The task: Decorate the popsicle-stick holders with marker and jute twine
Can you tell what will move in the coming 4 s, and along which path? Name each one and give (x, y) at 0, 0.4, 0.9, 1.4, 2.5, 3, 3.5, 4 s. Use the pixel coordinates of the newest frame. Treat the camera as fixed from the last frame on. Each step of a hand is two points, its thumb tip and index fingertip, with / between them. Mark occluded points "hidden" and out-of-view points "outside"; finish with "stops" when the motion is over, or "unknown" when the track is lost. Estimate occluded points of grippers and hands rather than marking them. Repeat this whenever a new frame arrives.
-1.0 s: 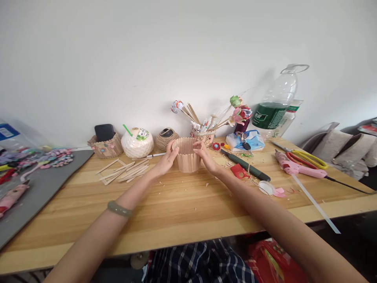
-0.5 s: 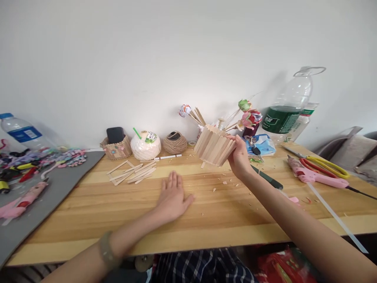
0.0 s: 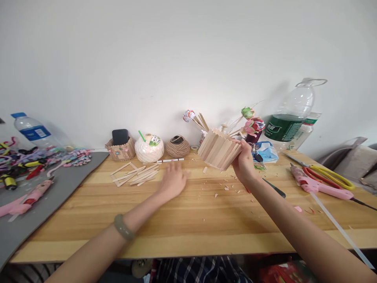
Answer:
round popsicle-stick holder: (219, 149) (216, 153) (215, 151) (198, 163) (200, 165) (194, 170) (195, 173) (194, 174)
left hand: (190, 171)/(184, 163) (206, 175)/(195, 166) (207, 188)/(202, 170) (191, 191)/(202, 192) (191, 164)/(188, 166) (189, 160)/(182, 168) stops
right hand: (241, 139)/(231, 144) (236, 143)/(226, 146) (236, 142)/(225, 144) (208, 156)/(205, 152) (212, 158)/(209, 148) (203, 180)/(200, 169) (207, 179)/(203, 170) (205, 175)/(201, 169)

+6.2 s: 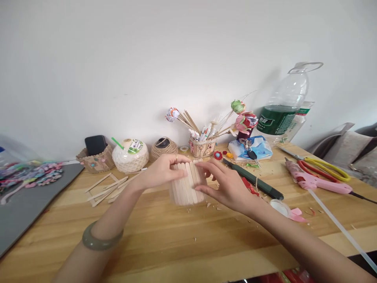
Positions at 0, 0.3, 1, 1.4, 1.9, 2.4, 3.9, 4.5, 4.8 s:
round popsicle-stick holder: (188, 182) (189, 178) (193, 199) (197, 201) (198, 203) (201, 204) (198, 202) (195, 183) (196, 181)
left hand: (190, 171)/(193, 165) (193, 189)/(201, 189) (183, 182)/(177, 164) (175, 193)/(182, 172) (176, 198)/(185, 174) (177, 199)/(184, 176) (175, 194)/(187, 173) (179, 189)/(186, 171) (194, 202)/(178, 157)
right hand: (195, 189)/(195, 167) (207, 175)/(207, 162) (201, 174)/(195, 172) (202, 168)/(195, 170) (201, 165)/(197, 172) (202, 165)/(198, 172) (205, 172)/(200, 174) (203, 210)/(207, 159) (203, 203)/(209, 167)

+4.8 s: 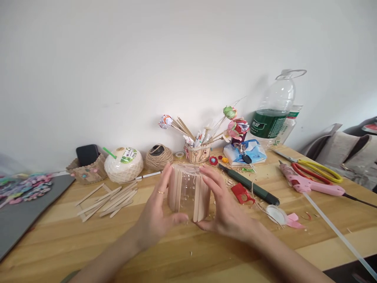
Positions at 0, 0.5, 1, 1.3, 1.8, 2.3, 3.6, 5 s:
round popsicle-stick holder: (188, 191) (185, 188) (198, 194) (199, 195) (198, 200) (198, 202) (193, 206) (194, 205)
left hand: (187, 213)/(170, 166) (182, 196)/(172, 168) (195, 179)/(188, 166) (188, 174)/(187, 173) (184, 177)/(189, 173) (185, 182)/(192, 177) (180, 181)/(183, 183) (180, 180)/(185, 178)
right hand: (197, 213)/(201, 176) (196, 211)/(195, 188) (208, 214)/(207, 177) (204, 209)/(200, 176) (206, 218)/(207, 180) (207, 219)/(209, 179) (200, 213)/(201, 176) (204, 214)/(204, 178)

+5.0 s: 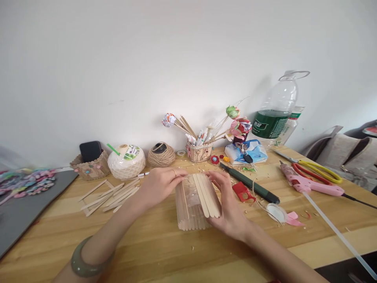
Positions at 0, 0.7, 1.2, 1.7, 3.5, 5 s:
round popsicle-stick holder: (197, 201) (197, 195) (179, 197) (183, 203) hidden (192, 164)
ball of jute twine: (161, 155) (161, 155) (161, 155) (161, 155) (164, 154) (172, 199)
left hand: (183, 177)/(188, 176) (191, 191)/(190, 167) (176, 173)/(183, 172) unknown
right hand: (207, 210)/(207, 175) (203, 209)/(209, 175) (199, 218)/(203, 172) (192, 230)/(195, 177) unknown

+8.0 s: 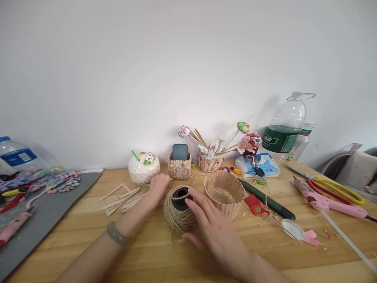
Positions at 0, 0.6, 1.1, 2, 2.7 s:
ball of jute twine: (181, 208) (187, 215) (190, 224) (190, 223) (190, 226)
square popsicle-stick holder with black phone: (180, 165) (180, 165) (178, 167) (187, 169) (187, 169)
white marker pen: hidden (161, 174) (148, 203) (163, 177) (208, 148)
left hand: (169, 185)/(168, 180) (159, 189)/(157, 183) (170, 177)/(168, 172) (163, 181)/(162, 182) (210, 148)/(205, 144)
right hand: (187, 231)/(184, 202) (197, 235)/(187, 209) (202, 244)/(194, 219) (199, 247)/(193, 218) (198, 253)/(193, 216)

